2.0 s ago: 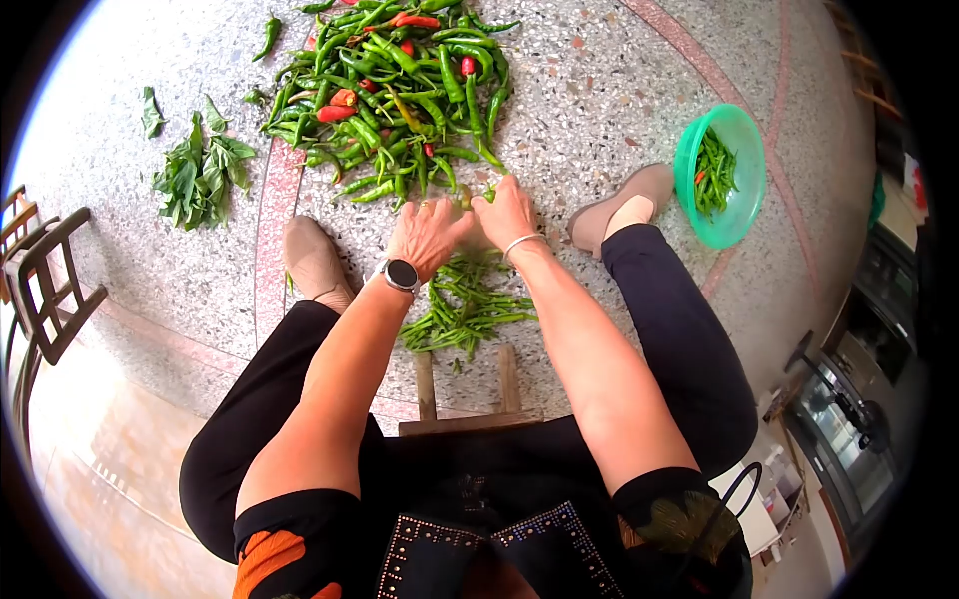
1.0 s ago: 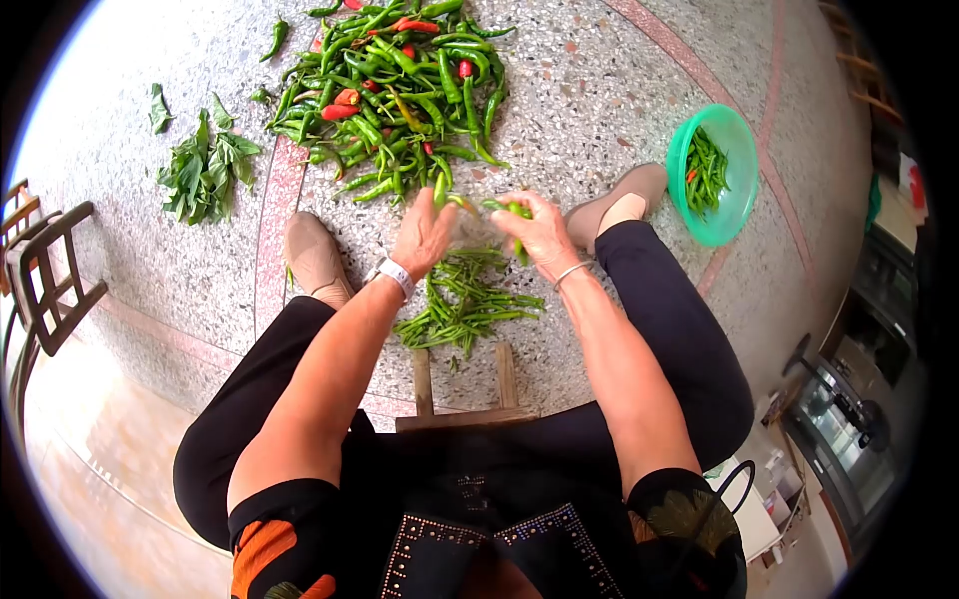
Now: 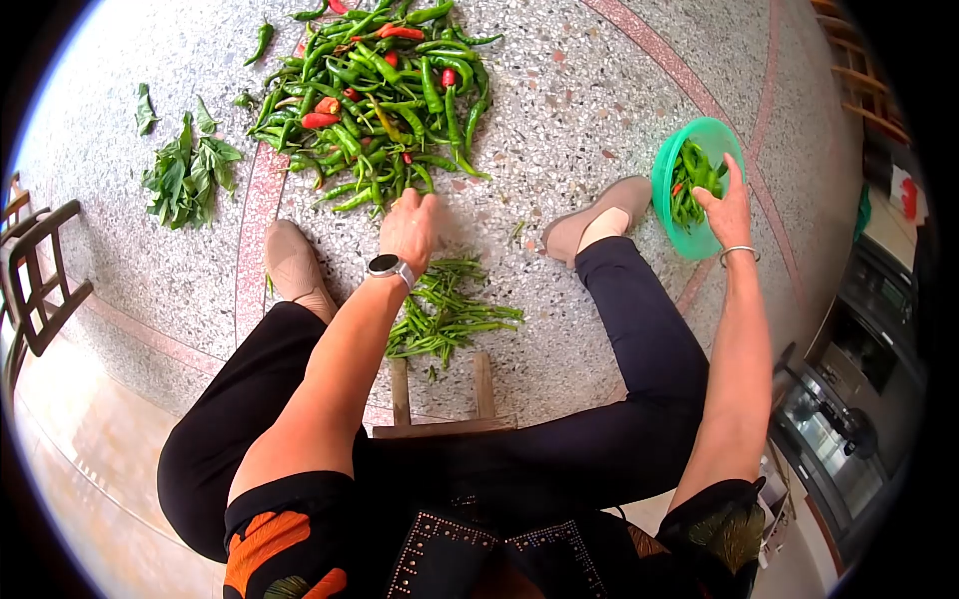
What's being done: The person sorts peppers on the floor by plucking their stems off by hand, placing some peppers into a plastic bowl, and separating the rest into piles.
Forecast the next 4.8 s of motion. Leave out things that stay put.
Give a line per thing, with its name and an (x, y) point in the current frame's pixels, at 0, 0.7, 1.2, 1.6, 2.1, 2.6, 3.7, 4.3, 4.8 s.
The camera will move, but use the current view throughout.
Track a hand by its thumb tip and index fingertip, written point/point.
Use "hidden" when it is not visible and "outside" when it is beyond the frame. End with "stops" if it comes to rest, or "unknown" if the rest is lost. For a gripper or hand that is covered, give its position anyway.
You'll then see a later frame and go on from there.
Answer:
yellow-orange pepper: (462, 220) (493, 229) (458, 237) (350, 260) (260, 285) stops
slender yellow-green pepper: hidden hidden hidden hidden hidden hidden (487, 154) (481, 160) (451, 188)
bunch of green peppers: hidden hidden hidden hidden hidden (401, 136) (477, 187) (471, 193) (468, 224)
left hand: (427, 223)/(428, 207) (489, 252)/(497, 256) (453, 262)/(446, 259) (248, 265)/(246, 273) (339, 202)/(341, 194) (340, 194)/(346, 190) (337, 187)/(341, 183) (345, 198)/(346, 195) (393, 204)/(408, 198)
right hand: (705, 179)/(722, 157) (499, 239)/(502, 239) (486, 253)/(472, 247) (444, 217)/(446, 202) (416, 203)/(416, 188) (391, 148)/(410, 115) (477, 168)/(473, 173) (467, 183)/(463, 174) (462, 215)/(446, 207)

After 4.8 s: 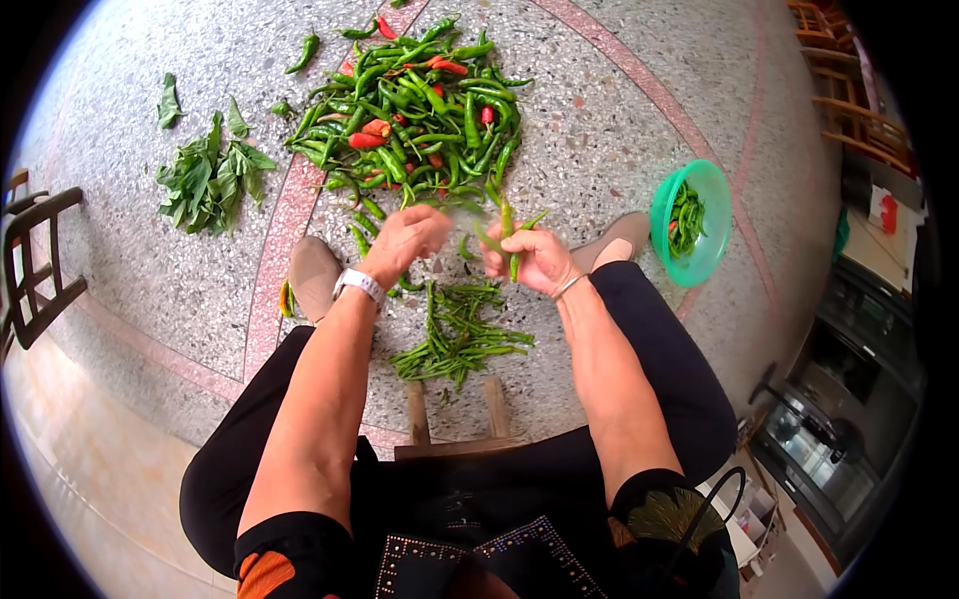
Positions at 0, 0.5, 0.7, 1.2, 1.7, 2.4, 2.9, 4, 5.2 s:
slender yellow-green pepper: (506, 219) (465, 234) (374, 201) (293, 251) (250, 283) stops
bunch of green peppers: (511, 252) (494, 269) (597, 224) (686, 205) hidden hidden hidden hidden hidden
bunch of green peppers: hidden hidden hidden hidden hidden (444, 234) (457, 241) (689, 203) hidden
left hand: (442, 229)/(451, 225) (454, 210)/(461, 208) (364, 174)/(366, 176) (258, 260)/(244, 260) (396, 253)/(373, 244) (409, 256)/(398, 248) (441, 246)/(443, 232) (380, 171)/(377, 116) (429, 214)/(444, 179)
right hand: (507, 243)/(491, 235) (489, 261)/(467, 261) (588, 215)/(576, 203) (664, 215)/(672, 208) (460, 237)/(465, 222) (447, 234)/(446, 215) (478, 237)/(472, 231) (659, 212)/(659, 193) (500, 233)/(483, 216)

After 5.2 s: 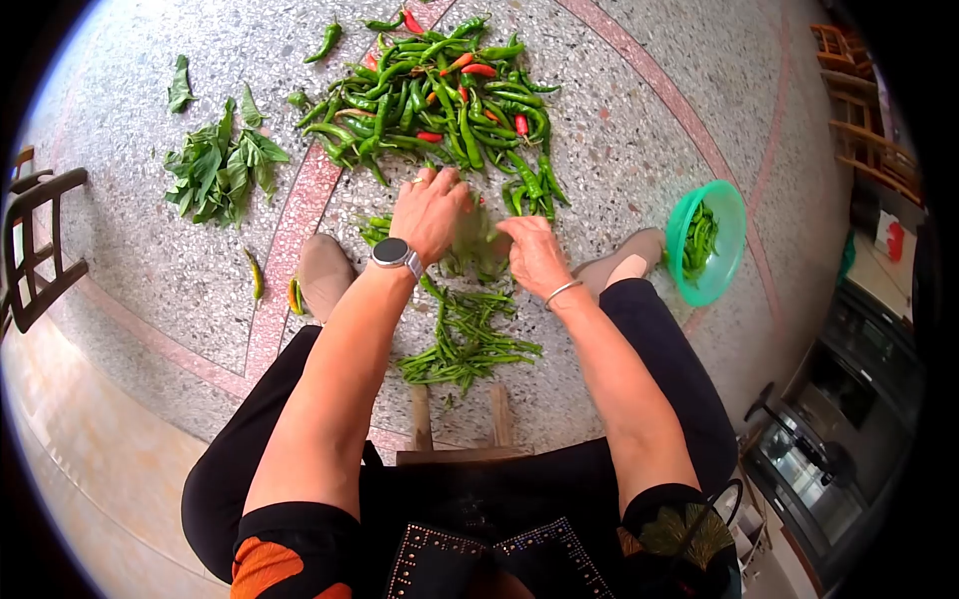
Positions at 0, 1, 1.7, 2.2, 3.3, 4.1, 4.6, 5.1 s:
stubby orange-red pepper: hidden (327, 178) (237, 257) stops
bunch of green peppers: hidden (387, 238) (387, 238) (374, 241) (450, 232) (702, 249) hidden hidden
bunch of green peppers: hidden hidden hidden hidden (538, 188) (538, 188) (534, 181) (553, 207)
left hand: (448, 219)/(466, 185) (312, 176)/(316, 173) (329, 270)/(334, 260) (325, 271)/(331, 264) (357, 272)/(364, 266) (348, 281)/(358, 275) stops
right hand: (518, 243)/(502, 225) (447, 254)/(463, 219) (436, 219)/(434, 211) (385, 237)/(383, 217) (442, 227)/(427, 212) (720, 255)/(728, 254) (525, 191)/(550, 172) (541, 210)/(549, 204)

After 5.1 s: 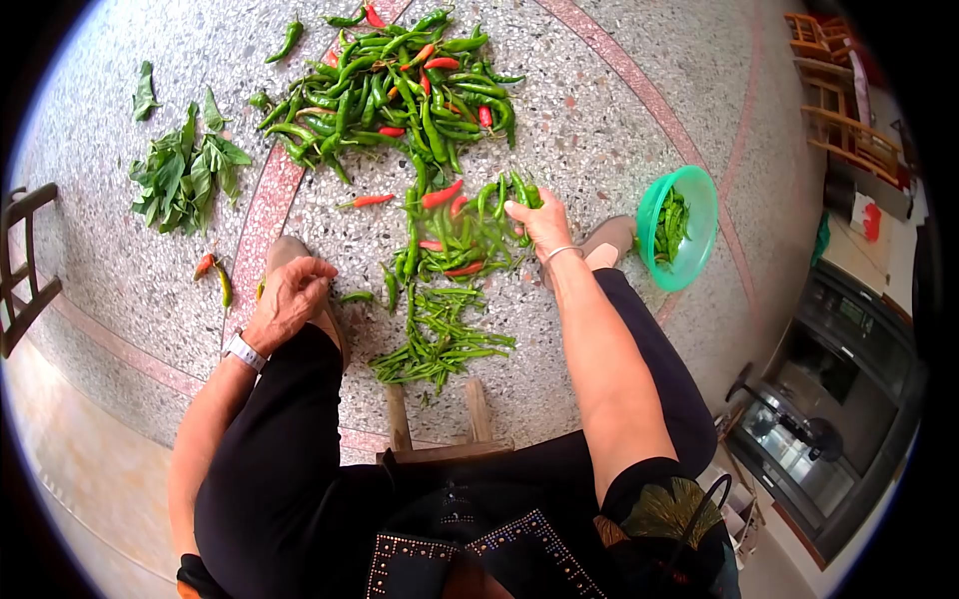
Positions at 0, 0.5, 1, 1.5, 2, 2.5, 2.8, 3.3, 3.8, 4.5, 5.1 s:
bunch of green peppers: (520, 198) (530, 209) (593, 219) (421, 246) (423, 250) (415, 239) (386, 264) (510, 224) (675, 233) hidden hidden
bunch of green peppers: hidden hidden hidden hidden hidden hidden hidden hidden hidden (497, 204) (538, 209)
left hand: (320, 284)/(329, 277) (323, 282)/(330, 276) (328, 277)/(336, 272) (400, 271)/(404, 239) (353, 243)/(350, 250) (384, 289)/(389, 276) (370, 297)/(378, 289) (312, 255)/(312, 255) (264, 253)/(263, 244) (298, 262)/(299, 248) (301, 262)/(304, 252)
right hand: (507, 202)/(516, 195) (521, 205)/(523, 203) (592, 217)/(588, 213) (418, 260)/(398, 239) (401, 272)/(381, 245) (392, 273)/(392, 262) (379, 286)/(383, 274) (495, 242)/(504, 221) (706, 248)/(720, 232) (507, 215)/(504, 191) (525, 210)/(535, 199)

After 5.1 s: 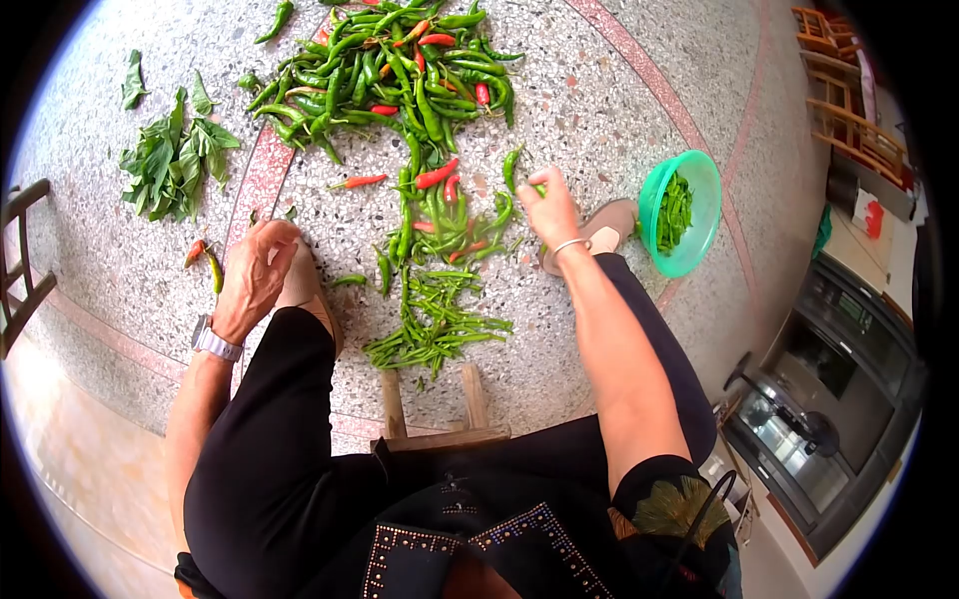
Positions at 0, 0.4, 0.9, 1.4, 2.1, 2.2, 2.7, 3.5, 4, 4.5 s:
plump red pepper: (436, 175) (436, 175) (436, 175) (436, 175) (436, 175) (436, 175) (468, 199) (515, 199) (701, 213) (672, 190)
small red pepper: (451, 187) (451, 187) (451, 187) (451, 187) (451, 187) (451, 193) (452, 219) (512, 217) stops
bunch of green peppers: (536, 190) (528, 185) (526, 209) (691, 226) hidden hidden hidden hidden hidden hidden
curved green pepper: (509, 168) (509, 168) (509, 168) (509, 168) (476, 170) hidden hidden hidden hidden hidden
bunch of green peppers: hidden hidden hidden hidden hidden hidden (474, 212) (500, 220) (682, 229) hidden
left hand: (289, 246)/(293, 236) (292, 245)/(297, 236) (290, 249)/(296, 239) (293, 252)/(299, 244) (301, 256)/(307, 247) (302, 260)/(307, 252) (302, 263)/(307, 254) (311, 260)/(318, 255) stops
right hand: (523, 191)/(533, 180) (518, 188)/(527, 182) (515, 206)/(517, 197) (698, 233)/(705, 221) (474, 180)/(490, 171) (438, 193)/(452, 166) (464, 212)/(464, 189) (507, 210)/(499, 194) (690, 211)/(698, 195) (519, 215)/(527, 215)

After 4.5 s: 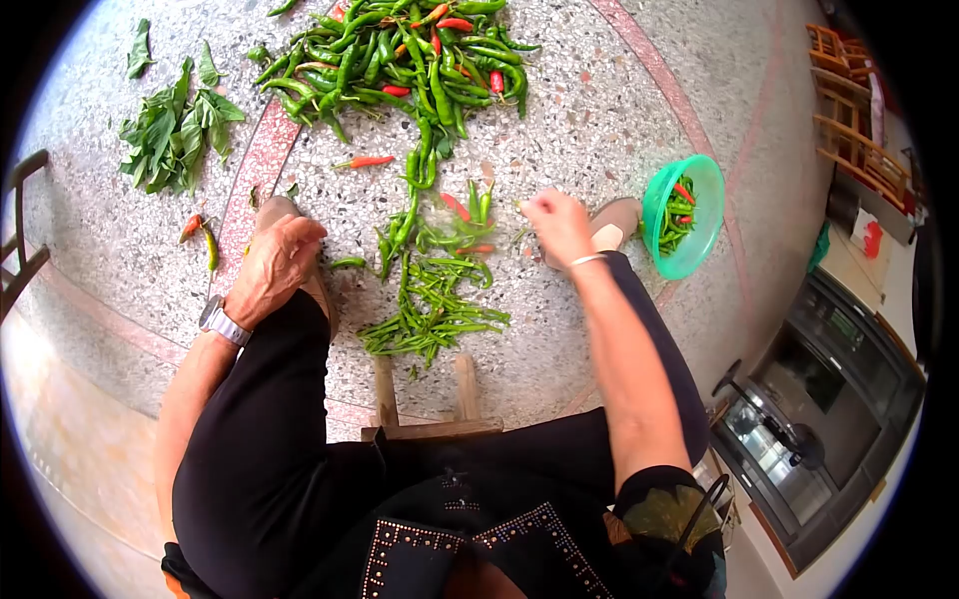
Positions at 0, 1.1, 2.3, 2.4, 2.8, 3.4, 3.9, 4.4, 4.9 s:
slender orange-red pepper: (477, 249) (477, 249) (477, 249) (477, 249) (477, 249) (477, 249) (479, 229) (481, 212) (469, 197)
short green pepper: hidden hidden (487, 176) (487, 176) (487, 176) (486, 164) (291, 236) (233, 239) (188, 242)
bunch of green peppers: (477, 207) (498, 200) (568, 205) (599, 206) (703, 231) hidden hidden hidden hidden
left hand: (312, 244)/(319, 235) (312, 249)/(317, 240) (311, 249)/(318, 241) (312, 250)/(319, 242) (311, 251)/(318, 241) (314, 252)/(320, 242) (286, 247)/(295, 239) (214, 238)/(214, 215) (300, 268)/(308, 258)
right hand: (526, 206)/(534, 207) (487, 208)/(498, 193) (552, 206)/(558, 198) (582, 208)/(587, 199) (703, 227)/(719, 225) (471, 183)/(485, 188) (421, 247)/(416, 240) (485, 223)/(490, 212) (458, 206)/(467, 204)

